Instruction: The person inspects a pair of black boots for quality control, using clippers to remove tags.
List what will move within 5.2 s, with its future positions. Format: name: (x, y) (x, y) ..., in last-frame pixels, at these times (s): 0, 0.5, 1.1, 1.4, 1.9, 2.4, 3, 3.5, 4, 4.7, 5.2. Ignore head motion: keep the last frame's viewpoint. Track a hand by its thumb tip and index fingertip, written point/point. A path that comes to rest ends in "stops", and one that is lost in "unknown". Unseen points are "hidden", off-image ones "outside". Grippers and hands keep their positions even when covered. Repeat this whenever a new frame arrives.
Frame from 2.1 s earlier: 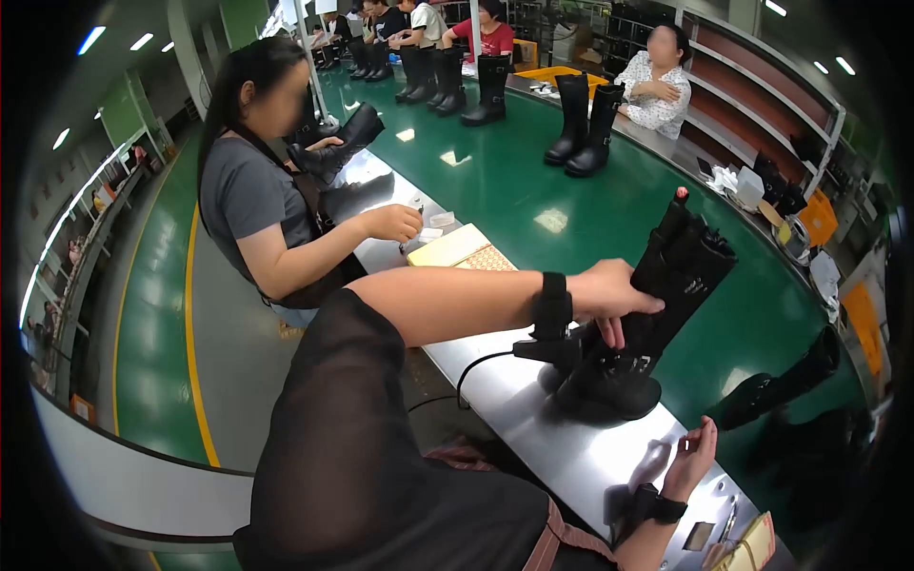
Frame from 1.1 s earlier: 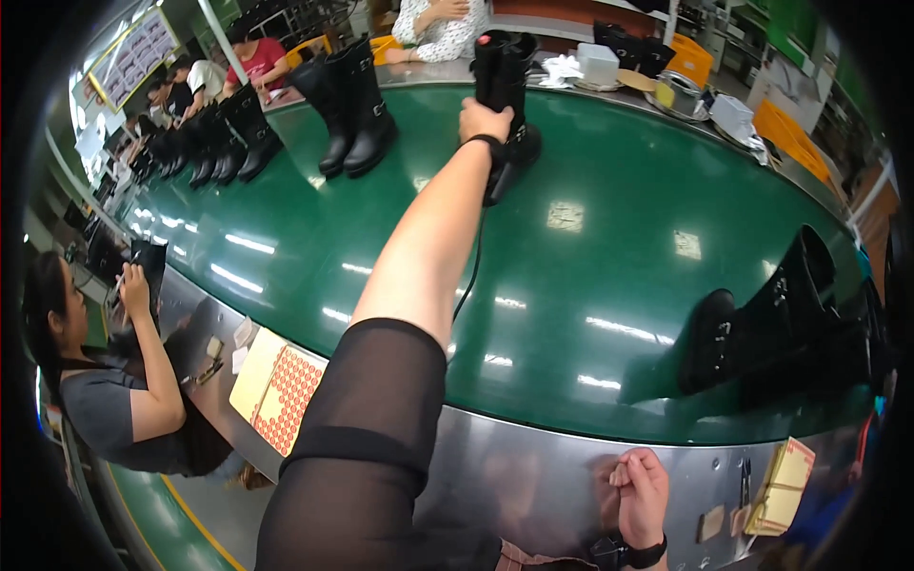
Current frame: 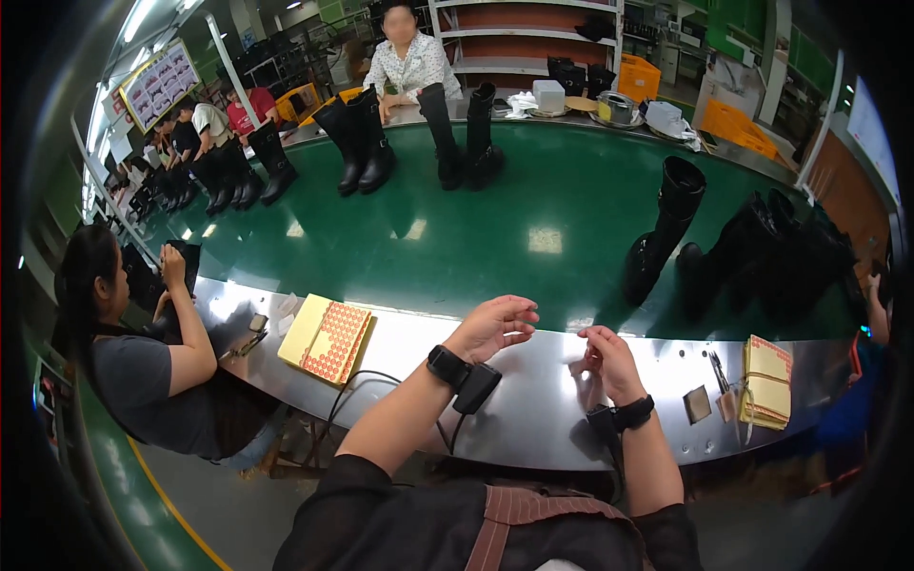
left hand: (525, 302)/(530, 307) (523, 314)/(533, 316) (522, 319)/(532, 319) (518, 319)/(530, 319) (504, 308)/(515, 311) (508, 308)/(518, 311) stops
right hand: (591, 330)/(581, 335) (552, 322)/(541, 326) (548, 327)/(539, 332) (544, 328)/(533, 331) (528, 320)/(517, 325) (527, 321)/(517, 327) (526, 322)/(513, 325) stops

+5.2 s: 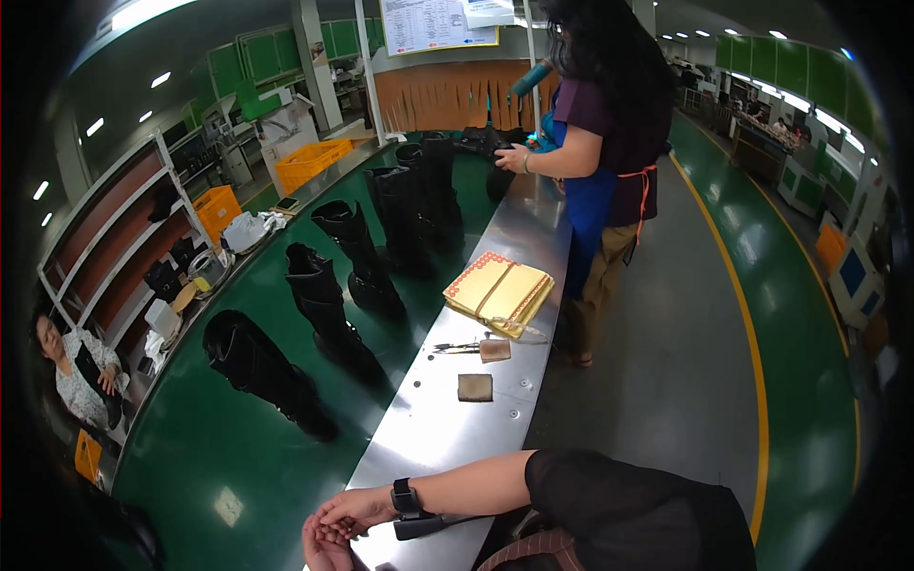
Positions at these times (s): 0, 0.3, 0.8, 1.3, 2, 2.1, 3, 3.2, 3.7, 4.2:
left hand: (310, 523)/(320, 515) (308, 522)/(320, 511) (305, 525)/(314, 512) (298, 524)/(307, 510) (293, 525)/(305, 512) (293, 525)/(305, 512) stops

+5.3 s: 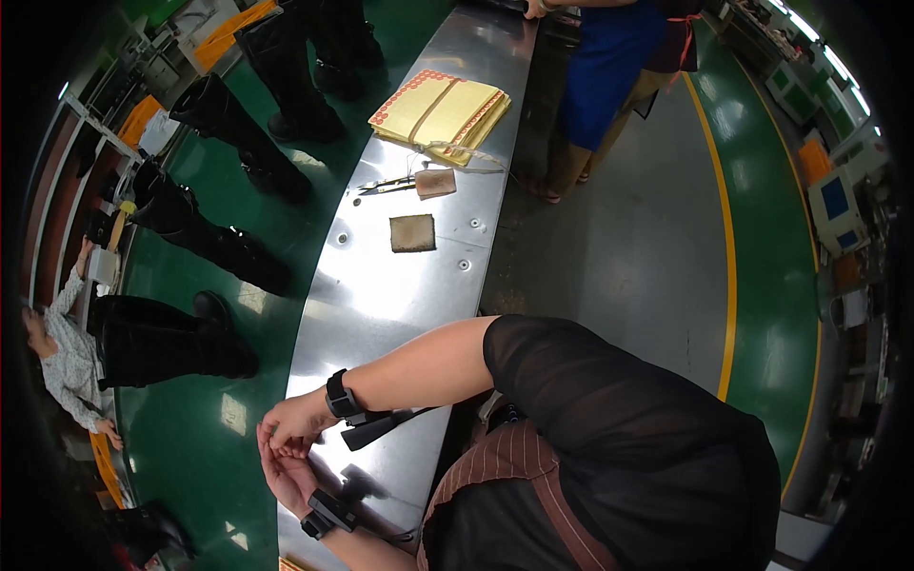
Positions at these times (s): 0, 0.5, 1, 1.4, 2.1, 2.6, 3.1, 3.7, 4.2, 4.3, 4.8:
left hand: (261, 448)/(260, 425) (261, 447)/(260, 424) (263, 447)/(260, 424) (260, 449)/(259, 426) (256, 447)/(260, 426) (255, 444)/(263, 429) (258, 444)/(264, 427) (262, 446)/(267, 426) (258, 446)/(262, 425) (261, 449)/(266, 428) (278, 436)/(273, 418)
right hand: (275, 451)/(267, 449) (275, 449)/(270, 453) (273, 449)/(269, 452) (273, 451)/(270, 454) (274, 450)/(263, 444) (275, 449)/(263, 446) (274, 446)/(266, 445) (274, 448)/(264, 445) (272, 449)/(263, 446) (273, 451)/(266, 449) (282, 434)/(280, 435)

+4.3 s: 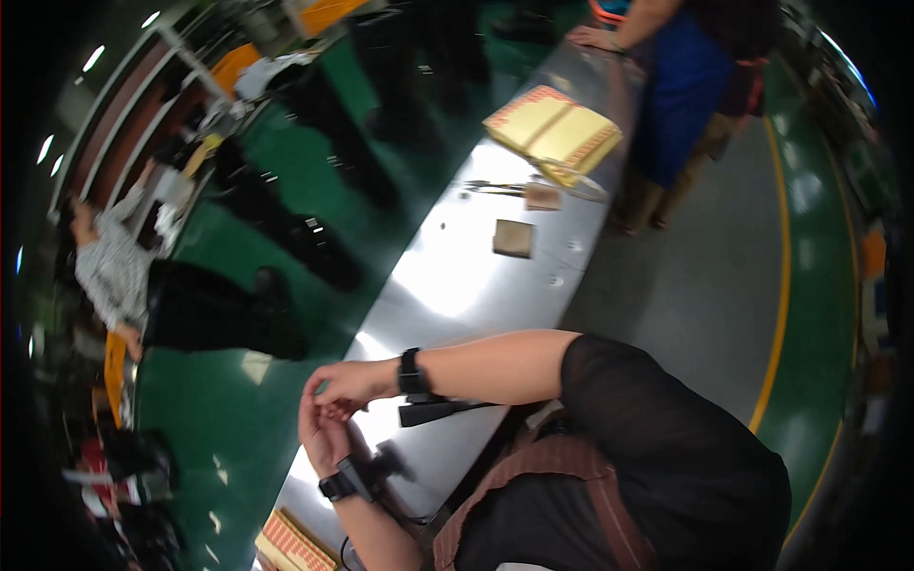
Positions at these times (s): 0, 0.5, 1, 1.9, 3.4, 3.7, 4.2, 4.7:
tall black zippered boot: (336, 136) (336, 136) (336, 136) (336, 136) (279, 408) (283, 446) (300, 452) (300, 426)
tall black zippered boot: (396, 79) (396, 79) (396, 79) (396, 79) (363, 289) (383, 254) (409, 252) (409, 252)
left hand: (305, 395)/(316, 377) (327, 388)/(327, 370) (324, 385)/(325, 372) (327, 386)/(327, 371) (308, 449)/(293, 432) (308, 500)/(251, 493) outside/(335, 570) (347, 564)/outside
right hand: (318, 401)/(310, 397) (335, 388)/(330, 387) (315, 321)/(308, 293) (381, 61)/(355, 10) (397, 231)/(320, 201) (437, 199)/(388, 153) (490, 136)/(458, 56) (301, 436)/(278, 414)

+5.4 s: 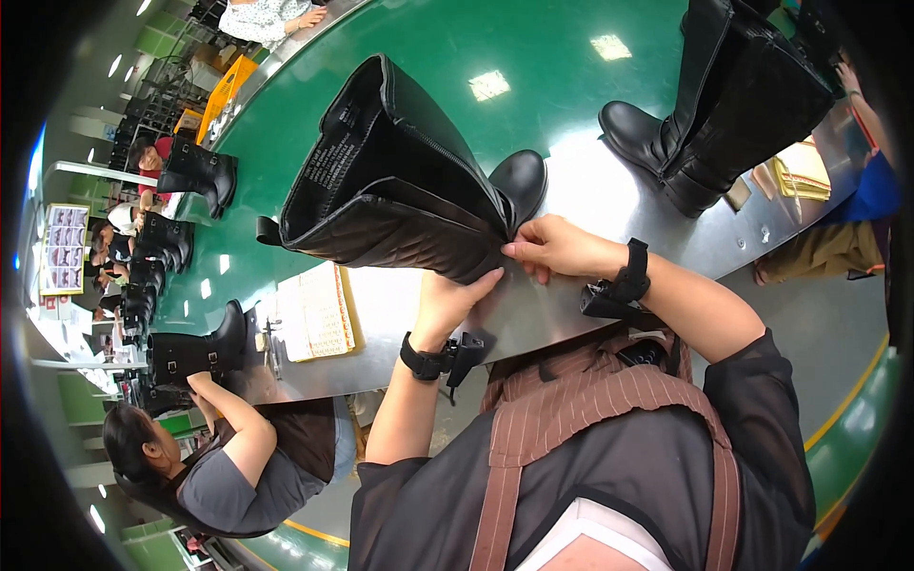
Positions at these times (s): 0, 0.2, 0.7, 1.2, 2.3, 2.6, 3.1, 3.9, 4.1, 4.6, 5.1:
tall black zippered boot: (414, 193) (413, 193) (413, 181) (415, 176) (423, 186) (438, 163) (414, 204) (396, 283) (449, 325) (471, 312) (480, 302)
left hand: (497, 273)/(487, 246) (496, 271)/(486, 245) (499, 270)/(487, 246) (430, 267)/(300, 229) (512, 249)/(498, 227) (519, 246)/(501, 208) (421, 229)/(468, 213) (474, 310)/(460, 270) (473, 314)/(460, 267) (468, 285)/(455, 246) (473, 289)/(457, 257)
right hand: (504, 250)/(519, 265) (504, 249)/(516, 273) (470, 217)/(486, 263) (462, 202)/(474, 245) (458, 218)/(481, 273) (464, 160)/(453, 216) (529, 196)/(546, 97) (581, 133)/(568, 110) (582, 137)/(572, 129) (514, 134)/(523, 109) (565, 79)/(541, 97)

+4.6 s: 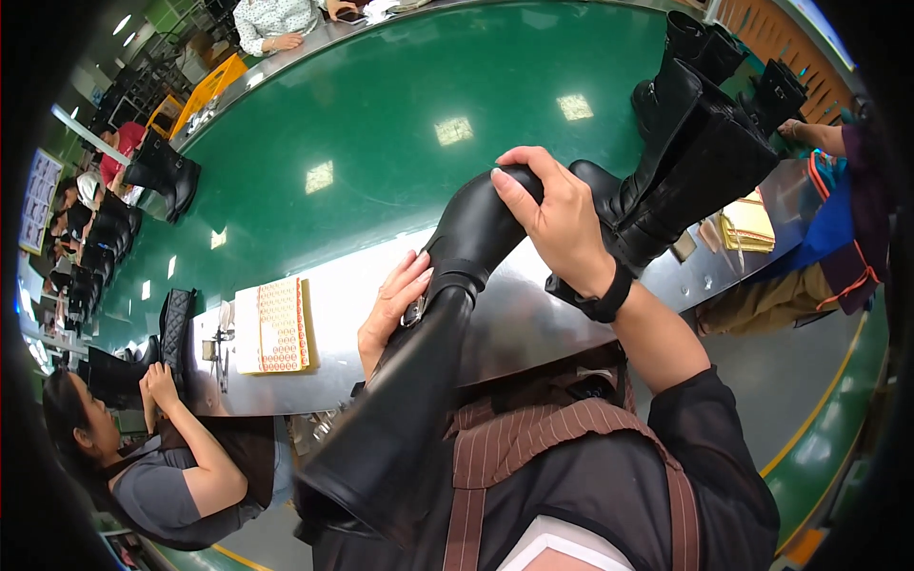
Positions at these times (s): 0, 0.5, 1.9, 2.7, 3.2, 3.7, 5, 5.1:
tall black zippered boot: (428, 343) (437, 334) (423, 330) (359, 271) (374, 190) (307, 255) stops
tall black zippered boot: (685, 164) (685, 164) (685, 164) (685, 164) (685, 164) (685, 164) (585, 182) (588, 182)
left hand: (437, 309)/(430, 272) (445, 312)/(435, 280) (433, 302)/(423, 267) (450, 305)/(427, 264) (468, 301)/(403, 249) (372, 288)/(345, 279) (536, 269)/(528, 297) (534, 264)/(526, 293)
right hand: (500, 177)/(509, 157) (548, 136)/(523, 149) (484, 212)/(496, 136) (487, 168)/(497, 153) (491, 187)/(493, 180) (636, 280)/(663, 290) (557, 284)/(568, 263) (557, 285)/(569, 265)

